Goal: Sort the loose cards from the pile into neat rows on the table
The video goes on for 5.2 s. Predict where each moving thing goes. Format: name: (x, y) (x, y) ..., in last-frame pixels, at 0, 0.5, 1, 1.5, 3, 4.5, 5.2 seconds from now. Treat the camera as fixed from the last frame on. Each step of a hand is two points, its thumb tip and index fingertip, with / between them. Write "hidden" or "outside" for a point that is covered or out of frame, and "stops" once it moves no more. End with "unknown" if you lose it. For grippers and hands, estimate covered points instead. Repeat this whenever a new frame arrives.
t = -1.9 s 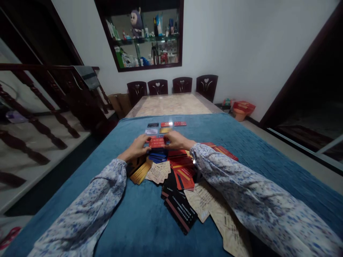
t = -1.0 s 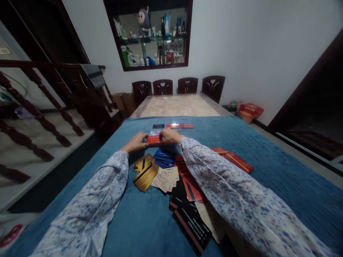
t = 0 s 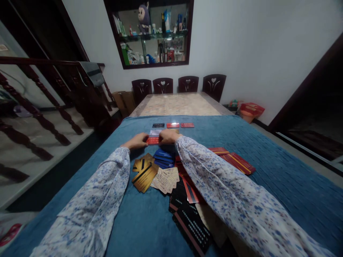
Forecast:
left hand: (147, 145)/(150, 141) (146, 145)/(149, 144) (146, 146)/(148, 145) (146, 145)/(149, 144) (141, 151)/(147, 145) (144, 188)/(147, 184) (146, 189)/(149, 189)
right hand: (160, 145)/(161, 140) (159, 145)/(161, 141) (161, 145)/(160, 141) (160, 144)/(160, 139) (159, 148)/(158, 150) (153, 176)/(152, 175) (155, 180)/(154, 177)

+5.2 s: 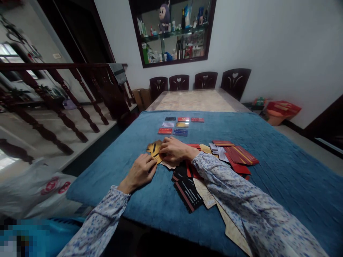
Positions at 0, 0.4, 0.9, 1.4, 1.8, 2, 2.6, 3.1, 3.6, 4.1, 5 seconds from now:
gold card stack: (156, 153) (156, 153) (155, 153) (154, 151) (155, 149) (154, 148) (153, 148) (153, 147) (154, 147) (154, 147) (160, 136)
left hand: (156, 164)/(158, 165) (154, 163)/(155, 167) (148, 157)/(153, 155) (146, 154)/(151, 153) (147, 154)/(151, 153) (147, 152)/(151, 152) (149, 152)/(151, 148) (147, 152)/(149, 147) (148, 152)/(148, 146) (148, 152)/(148, 144) (154, 141)/(157, 131)
right hand: (163, 159)/(163, 158) (161, 158)/(162, 158) (161, 149)/(162, 152) (162, 150)/(160, 150) (160, 153)/(158, 152) (160, 154)/(155, 152) (161, 146)/(159, 146) (161, 145)/(160, 146) (164, 147)/(160, 142) (164, 148)/(158, 141) (169, 140)/(166, 131)

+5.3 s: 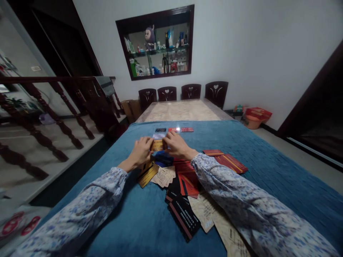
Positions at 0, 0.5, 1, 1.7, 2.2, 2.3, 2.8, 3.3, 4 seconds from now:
gold card stack: (158, 145) (167, 138) (171, 134) (173, 133) stops
left hand: (150, 151)/(154, 141) (160, 144)/(164, 139) (164, 139)/(168, 136) (167, 138)/(170, 137) (167, 139)/(170, 137) (167, 140)/(170, 137) (167, 140)/(170, 136) (167, 137)/(170, 134) (175, 143)/(181, 139)
right hand: (166, 150)/(164, 143) (174, 144)/(172, 139) (177, 139)/(176, 135) (178, 138)/(177, 136) (178, 138)/(177, 136) (177, 138)/(178, 135) (178, 139)/(178, 136) (180, 138)/(179, 132) (190, 140)/(188, 136)

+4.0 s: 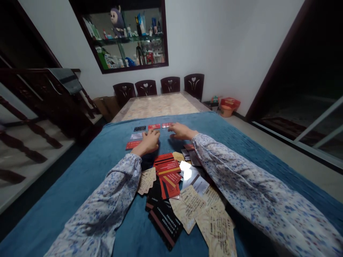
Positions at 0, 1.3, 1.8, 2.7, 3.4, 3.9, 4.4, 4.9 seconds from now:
red card stack: (164, 158) (167, 157) (165, 154) (164, 150) (165, 148) (165, 147) (165, 144) (163, 143)
left hand: (155, 143)/(161, 137) (163, 161)/(160, 163) (161, 153)/(162, 158) (155, 151)/(162, 149) (156, 149)/(159, 146) (154, 149)/(159, 144) (156, 150)/(158, 142) (152, 148)/(155, 140)
right hand: (171, 137)/(168, 133) (176, 157)/(168, 158) (174, 152)/(168, 154) (174, 147)/(169, 143) (174, 149)/(169, 143) (175, 148)/(168, 143) (173, 147)/(167, 140) (170, 148)/(166, 140)

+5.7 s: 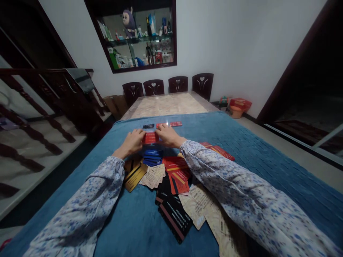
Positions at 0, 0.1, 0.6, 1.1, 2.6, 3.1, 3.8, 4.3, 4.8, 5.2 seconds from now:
red card stack: (150, 138) (147, 138) (142, 140) (143, 141) (144, 141) (147, 140) stops
left hand: (143, 143)/(147, 136) (140, 143)/(145, 137) (135, 146)/(140, 142) (136, 147)/(140, 144) (135, 147)/(140, 142) (146, 145)/(150, 140) (167, 146)/(172, 143) (181, 147)/(184, 144) (197, 149)/(194, 147) (199, 148)/(197, 150)
right hand: (157, 142)/(157, 135) (155, 142)/(155, 135) (149, 145)/(149, 138) (150, 145)/(150, 141) (150, 144)/(151, 141) (163, 136)/(162, 136) (192, 136)/(189, 139) (205, 138)/(201, 137) (205, 146)/(202, 141) (206, 148)/(203, 146)

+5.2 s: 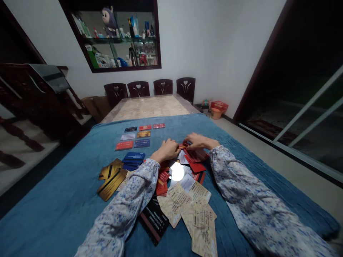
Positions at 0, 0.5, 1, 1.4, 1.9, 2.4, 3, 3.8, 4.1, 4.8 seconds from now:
dark red card stack: (183, 146) (182, 145) (178, 141) (175, 141) (175, 140) (176, 141) (174, 140) (174, 137) (175, 137) (170, 131)
left hand: (180, 150)/(178, 151) (176, 146)/(175, 151) (169, 140)/(171, 143) (165, 141)/(169, 142) (164, 142)/(169, 138) (165, 144)/(171, 139) (165, 142)/(170, 137) (164, 140)/(169, 136) (166, 141)/(169, 136) (162, 136)/(165, 130)
right hand: (187, 149)/(184, 147) (189, 144)/(183, 144) (186, 141)/(183, 141) (185, 143)/(179, 141) (183, 141)/(178, 135) (183, 141)/(179, 137) (184, 143)/(178, 136) (183, 139)/(178, 133) (182, 140)/(178, 133) (176, 135)/(173, 129)

